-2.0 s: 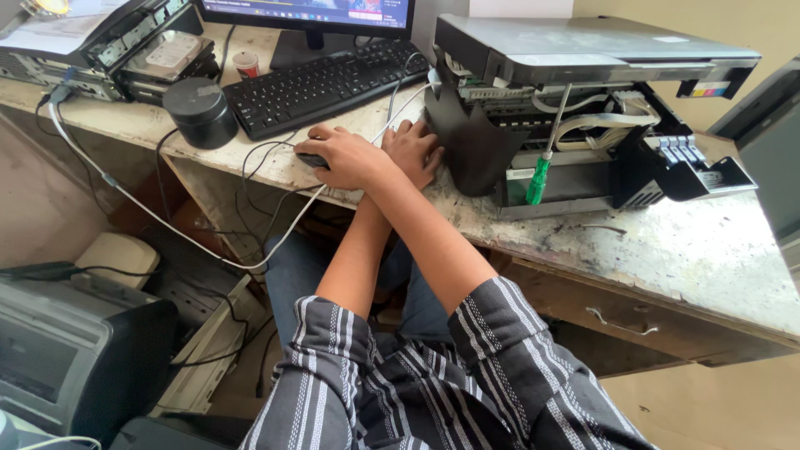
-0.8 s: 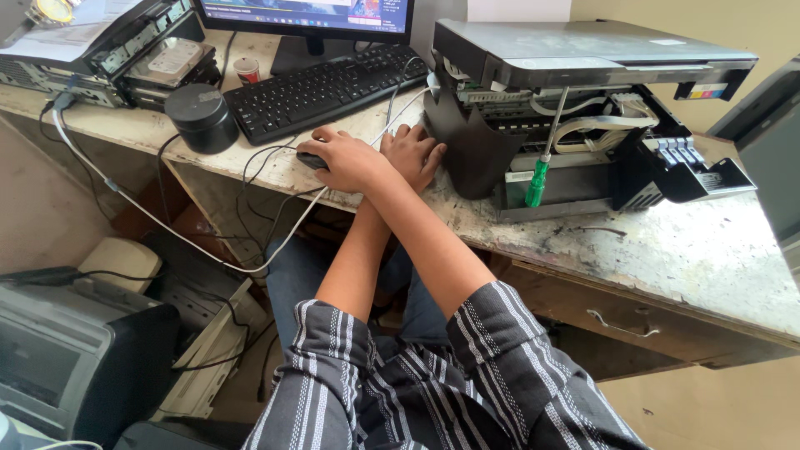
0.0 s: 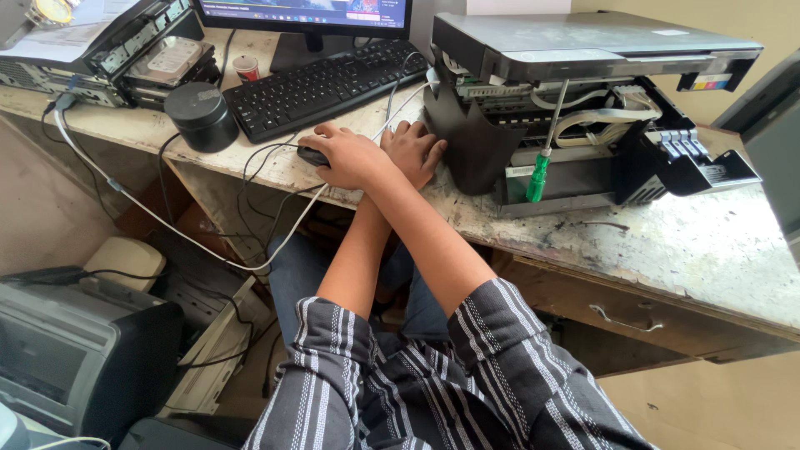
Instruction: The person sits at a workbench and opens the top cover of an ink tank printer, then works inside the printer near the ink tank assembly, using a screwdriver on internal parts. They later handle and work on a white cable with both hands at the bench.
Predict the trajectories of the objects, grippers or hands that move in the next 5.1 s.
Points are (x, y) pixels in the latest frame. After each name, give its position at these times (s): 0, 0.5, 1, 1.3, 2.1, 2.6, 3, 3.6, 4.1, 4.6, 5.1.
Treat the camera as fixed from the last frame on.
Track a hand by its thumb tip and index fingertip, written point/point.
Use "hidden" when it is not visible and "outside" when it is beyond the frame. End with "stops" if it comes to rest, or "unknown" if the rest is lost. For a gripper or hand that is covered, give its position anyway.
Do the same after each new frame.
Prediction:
left hand: (448, 138)/(437, 142) (448, 139)/(438, 141) (448, 140)/(437, 143) (453, 144)/(439, 147) (445, 147)/(441, 145) (440, 134)/(434, 140) (438, 134)/(433, 138) (433, 132)/(428, 141) (435, 131)/(431, 138) (436, 125)/(430, 135) (424, 115)/(424, 122)
right hand: (320, 171)/(294, 137) (321, 172)/(294, 141) (298, 168)/(293, 126) (314, 161)/(313, 129) (395, 200)/(386, 179) (591, 127)/(597, 141) (580, 128)/(595, 154) (580, 128)/(593, 158) (576, 136)/(588, 159) (583, 146)/(583, 157) (574, 137)/(585, 154)

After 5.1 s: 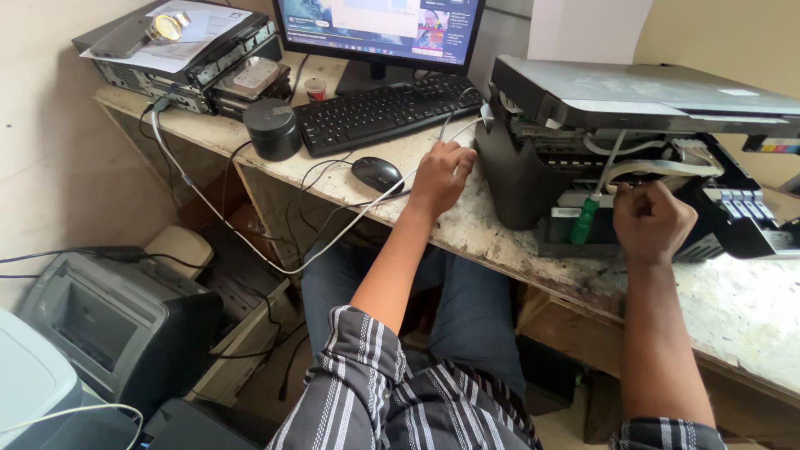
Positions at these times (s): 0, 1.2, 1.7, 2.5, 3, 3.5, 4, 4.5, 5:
left hand: (474, 151)/(473, 157) (472, 156)/(463, 162) (474, 161)/(464, 164) (457, 180)/(466, 166) (458, 174)/(463, 161) (464, 180)/(466, 165) (460, 178)/(466, 169) (466, 175)/(466, 168) (474, 169)/(466, 166)

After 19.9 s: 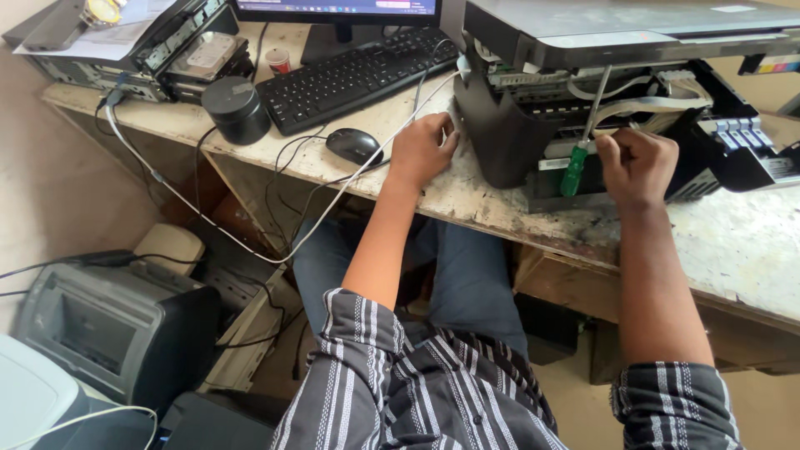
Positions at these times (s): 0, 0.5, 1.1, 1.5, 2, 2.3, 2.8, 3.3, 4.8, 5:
left hand: (457, 134)/(446, 136) (456, 133)/(447, 128) (425, 109)/(408, 62) (431, 113)/(421, 65) (441, 119)/(439, 88) (439, 118)/(440, 99) (447, 127)/(449, 123) (444, 130)/(448, 127) stops
right hand: (596, 136)/(610, 150) (591, 136)/(612, 153) (603, 127)/(611, 144) (605, 128)/(608, 142) (604, 128)/(610, 146) (603, 126)/(608, 146) (597, 128)/(616, 154) (597, 127)/(615, 151) (606, 125)/(621, 127) (603, 128)/(617, 129)

